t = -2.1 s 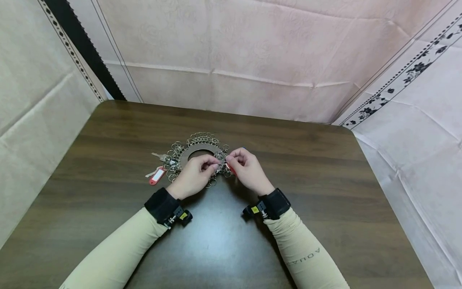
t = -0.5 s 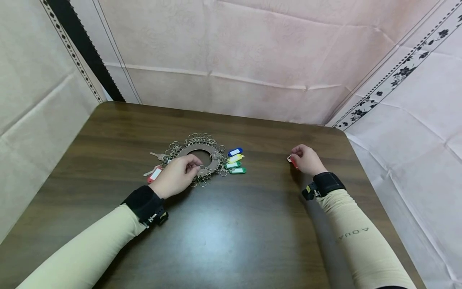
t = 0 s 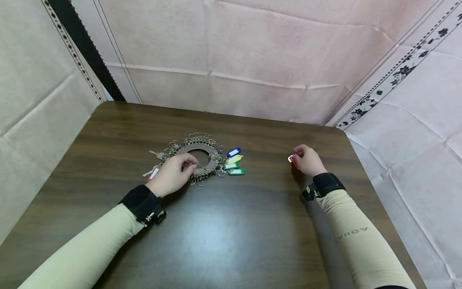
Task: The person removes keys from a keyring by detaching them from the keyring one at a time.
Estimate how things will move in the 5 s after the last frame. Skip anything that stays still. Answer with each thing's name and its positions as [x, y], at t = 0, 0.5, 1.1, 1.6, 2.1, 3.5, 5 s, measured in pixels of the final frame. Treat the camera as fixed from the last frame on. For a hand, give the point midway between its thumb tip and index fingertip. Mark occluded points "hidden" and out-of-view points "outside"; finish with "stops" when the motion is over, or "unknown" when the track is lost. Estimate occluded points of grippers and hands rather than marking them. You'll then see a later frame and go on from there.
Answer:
left hand: [196, 165] [197, 166] [215, 169] [215, 172] [213, 172] [210, 172] [213, 165]
right hand: [293, 154] [282, 149] [229, 171] [223, 172] [228, 173] [225, 170] [217, 167]

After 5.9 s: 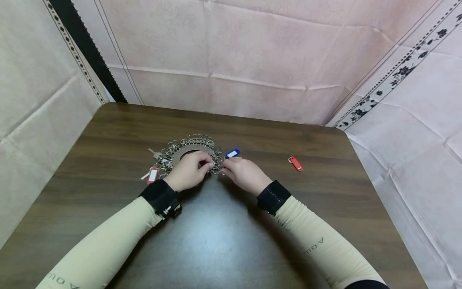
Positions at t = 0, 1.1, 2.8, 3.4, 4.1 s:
right hand: [219, 171] [215, 161] [217, 164] [216, 164] [217, 159]

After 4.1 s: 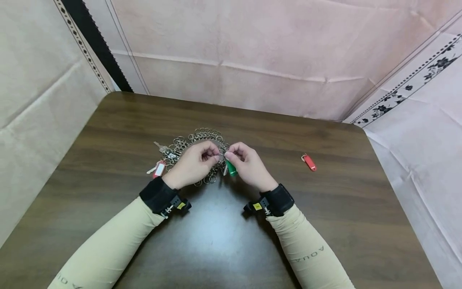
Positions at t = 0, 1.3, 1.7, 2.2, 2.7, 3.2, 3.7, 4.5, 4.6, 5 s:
key with green tag: [230, 167] [232, 158] [226, 161] [230, 166] [232, 167] [228, 160] [233, 156] [237, 157] [237, 157] [234, 162]

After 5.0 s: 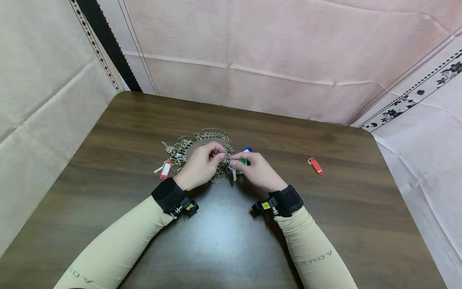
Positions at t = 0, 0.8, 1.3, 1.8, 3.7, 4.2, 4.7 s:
key with green tag: [240, 163] [240, 160] [241, 157] [243, 158] [240, 155] stops

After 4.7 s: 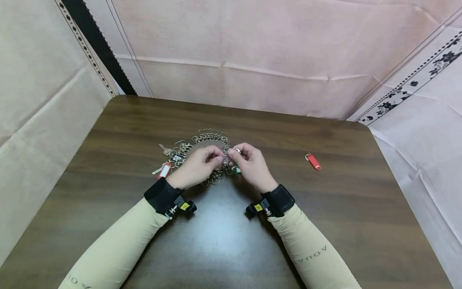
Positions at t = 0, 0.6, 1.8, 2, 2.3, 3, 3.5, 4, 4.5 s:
key with green tag: [238, 152] [235, 164] stops

